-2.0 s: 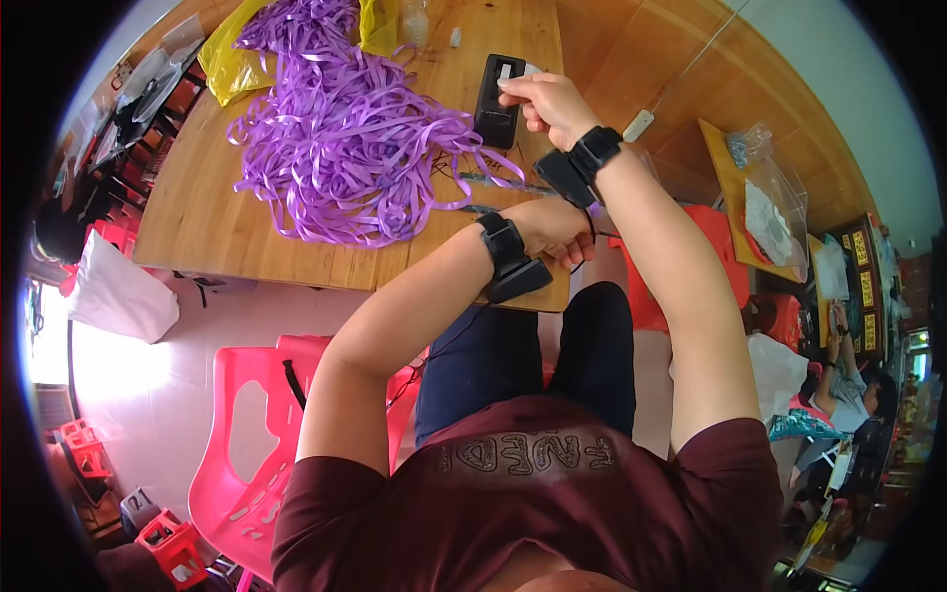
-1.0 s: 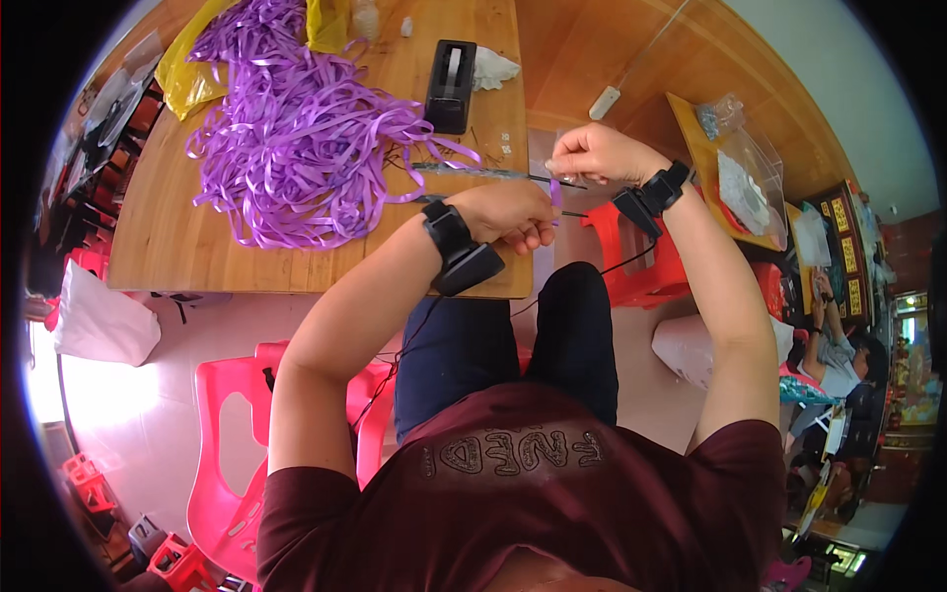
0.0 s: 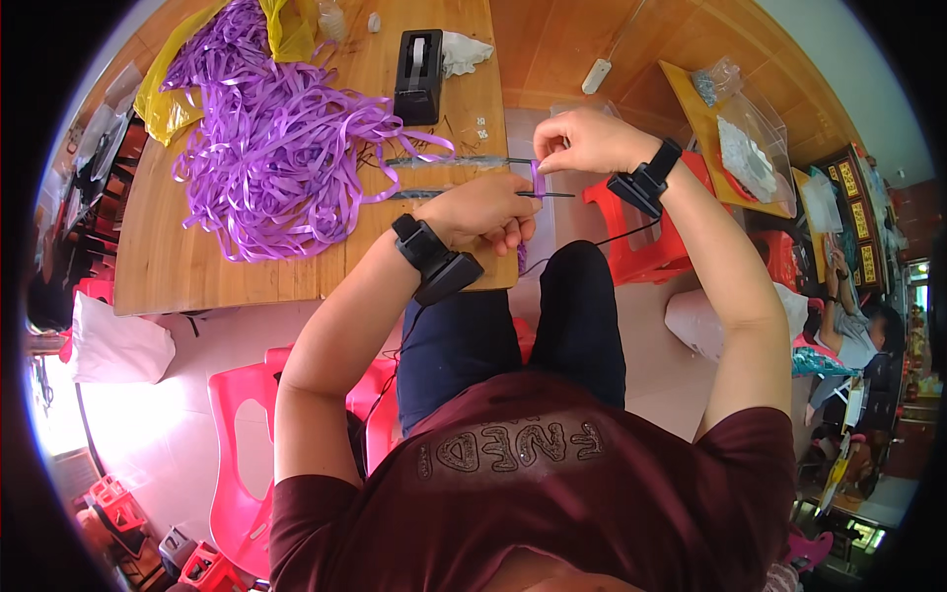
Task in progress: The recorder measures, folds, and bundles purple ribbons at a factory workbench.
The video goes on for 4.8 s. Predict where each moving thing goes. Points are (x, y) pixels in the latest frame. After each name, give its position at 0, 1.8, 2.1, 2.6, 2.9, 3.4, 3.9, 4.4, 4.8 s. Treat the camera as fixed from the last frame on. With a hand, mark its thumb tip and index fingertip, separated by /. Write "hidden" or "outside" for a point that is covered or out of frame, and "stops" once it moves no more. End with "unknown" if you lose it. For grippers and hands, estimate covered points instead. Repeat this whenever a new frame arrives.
purple satin ribbon: (537, 181) (533, 183) (539, 183) (534, 182) (535, 183) (551, 187) (586, 194) (613, 219) (591, 257)
right hand: (546, 172)/(555, 162) (543, 173)/(522, 176) (558, 150)/(526, 173) (544, 168)/(535, 180) (543, 173)/(529, 182) (556, 163)/(537, 173) (595, 182)/(581, 179) (617, 222)/(596, 209) (621, 243)/(604, 227)

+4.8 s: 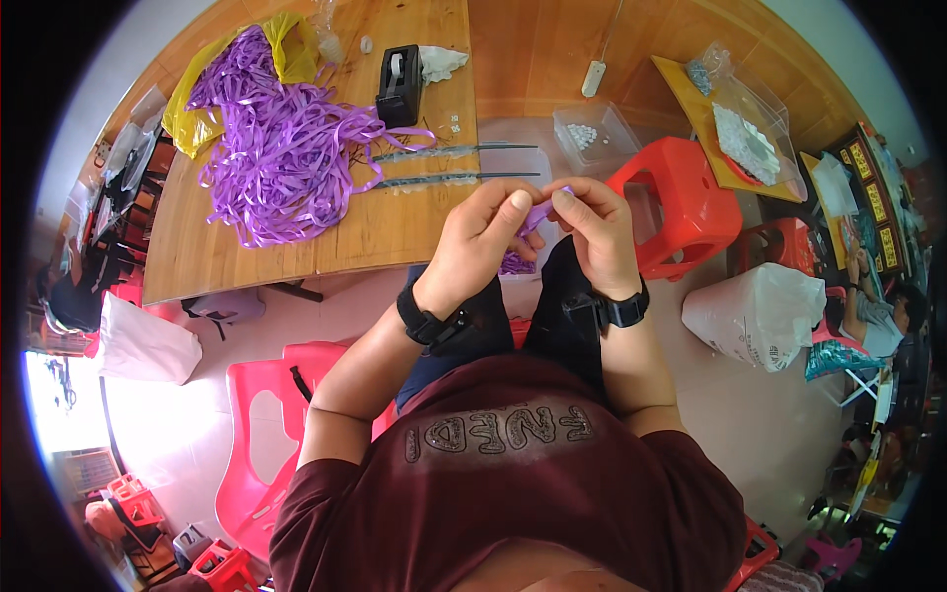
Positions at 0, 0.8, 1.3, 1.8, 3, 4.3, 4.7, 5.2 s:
purple satin ribbon: hidden (407, 136) (424, 136) (412, 179) (501, 290) (537, 215) (528, 152) (513, 193)
left hand: (528, 201)/(533, 203) (374, 133)/(374, 129) (407, 141)/(409, 136) (486, 223)/(495, 217) (519, 192)/(538, 198) (496, 247)/(504, 240) (510, 245)/(517, 230) (491, 165)/(504, 152)
right hand: (562, 198)/(547, 187) (522, 214)/(529, 192) (529, 204)/(524, 200) (482, 207)/(471, 190) (540, 269)/(523, 246) (576, 190)/(570, 180) (539, 149)/(527, 139) (502, 164)/(491, 159)

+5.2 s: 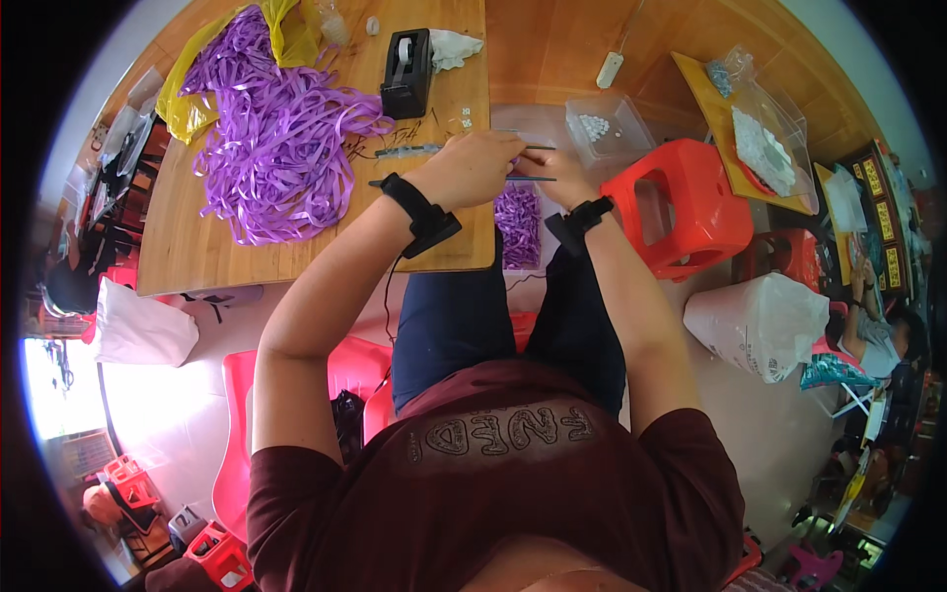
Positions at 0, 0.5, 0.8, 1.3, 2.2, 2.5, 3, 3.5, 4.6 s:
purple satin ribbon: (526, 195) (511, 227) (515, 239) (515, 247) (520, 246) (527, 259) (524, 128) (524, 168) (523, 211)
left hand: (505, 165)/(520, 151) (501, 165)/(519, 142) (505, 176)/(523, 151) (505, 300)/(509, 289) (524, 360)/(521, 355) (526, 380)/(529, 365) (502, 95)/(507, 73) (524, 148)/(522, 146) (516, 147)/(516, 145)
right hand: (515, 162)/(504, 155) (507, 300)/(507, 307) (515, 318)/(513, 322) (507, 342)/(511, 340) (511, 262)/(508, 273) (532, 249)/(530, 255) (533, 86)/(527, 76) (522, 161)/(523, 175) (519, 288)/(509, 278)

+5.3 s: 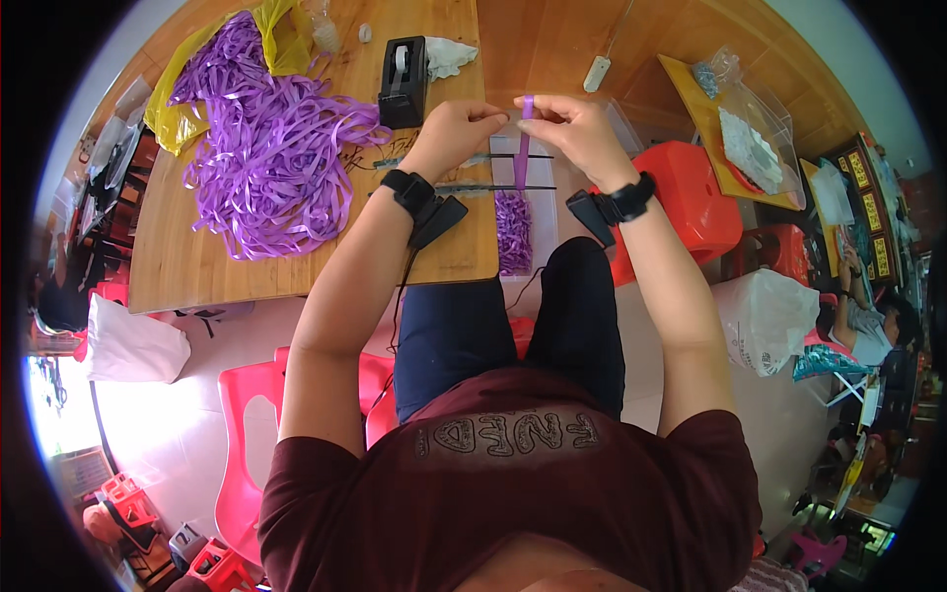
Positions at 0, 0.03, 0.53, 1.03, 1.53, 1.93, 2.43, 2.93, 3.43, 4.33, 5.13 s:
purple satin ribbon: (524, 145) (524, 144) (517, 166) (518, 174) (517, 173) (514, 175) (524, 181) (520, 168) (521, 170) stops
piece of clear tape: hidden hidden hidden hidden hidden hidden hidden (399, 62) (394, 62) (521, 159) hidden
left hand: (502, 123)/(498, 123) (501, 119)/(497, 119) (516, 145)/(515, 142) (512, 158)/(511, 156) (510, 149)/(499, 154) (516, 177)/(508, 197) (523, 197)/(523, 211) (527, 197)/(523, 208) (539, 192)/(529, 207) (529, 199)/(523, 208) (521, 205)/(518, 212)
right hand: (527, 131)/(521, 110) (524, 126)/(518, 107) (511, 135)/(505, 129) (516, 184)/(506, 166) (514, 197)/(507, 205) (523, 194)/(515, 208) (410, 73)/(416, 80) (397, 71)/(408, 75) (399, 75)/(406, 82) (523, 159)/(535, 162) (532, 165)/(552, 152)

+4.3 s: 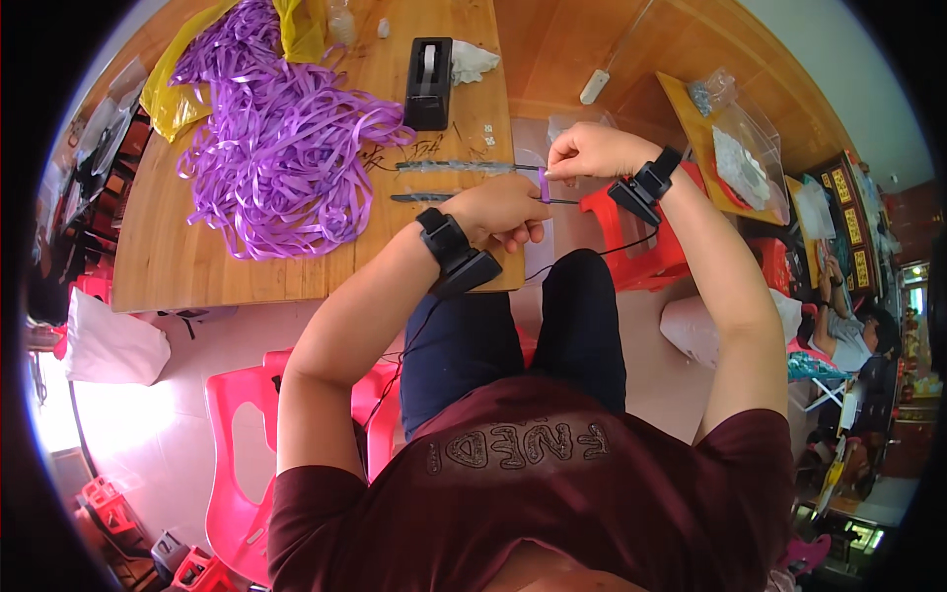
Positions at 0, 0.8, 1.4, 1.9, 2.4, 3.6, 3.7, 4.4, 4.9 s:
left hand: (551, 213)/(544, 221) (545, 218)/(539, 225) (545, 217)/(538, 224) (546, 215)/(533, 224) (545, 219)/(543, 219) (543, 215)/(542, 216) (540, 215)/(539, 211) (306, 114)/(298, 113) (541, 245)/(534, 232)
right hand: (546, 173)/(555, 176) (554, 179)/(572, 167) (569, 177)/(547, 175) (554, 186)/(543, 192) (530, 187)/(512, 186) (540, 173)/(514, 181) (552, 174)/(531, 181) (566, 183)/(564, 174) (518, 218)/(511, 174)

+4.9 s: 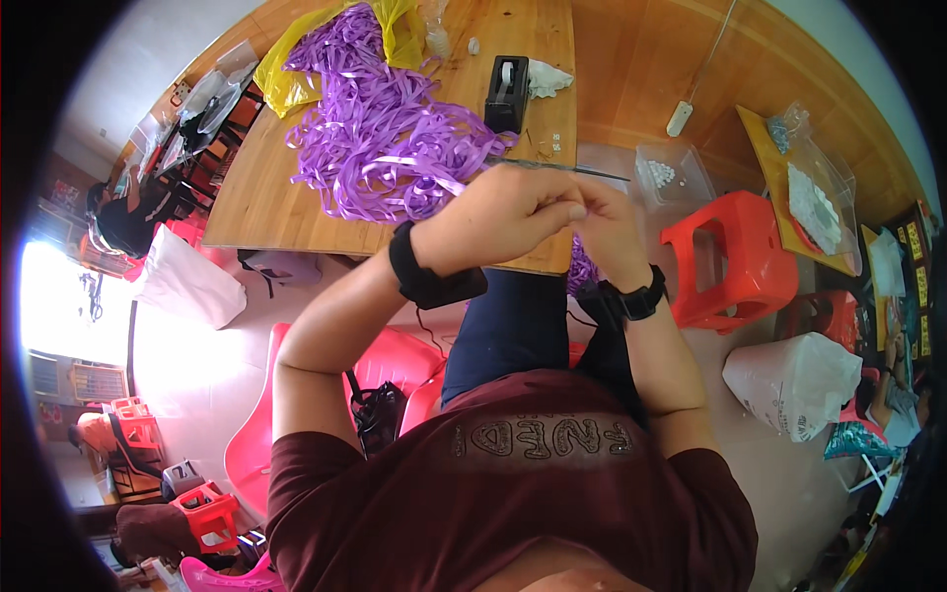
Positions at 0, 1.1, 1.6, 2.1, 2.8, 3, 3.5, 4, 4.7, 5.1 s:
purple satin ribbon: (436, 175) (494, 270) (568, 229) (579, 234) (586, 230) (589, 244) (649, 268) (664, 241) (632, 203) (612, 185)
left hand: (572, 220)/(572, 212) (298, 9)/(292, 4) (495, 235)/(503, 206) (463, 177)/(479, 160) (483, 181)/(494, 161) (469, 179)/(474, 174) (551, 245)/(557, 228) (633, 257)/(634, 264) (623, 198)/(626, 194) (594, 171)/(603, 165)
right hand: (559, 199)/(556, 163) (509, 272)/(502, 264) (631, 239)/(626, 226) (673, 232)/(657, 216) (659, 236)/(643, 225) (676, 243)/(661, 235) (659, 247)/(646, 238) (684, 235)/(683, 217) (638, 200)/(632, 184) (614, 175)/(604, 165)

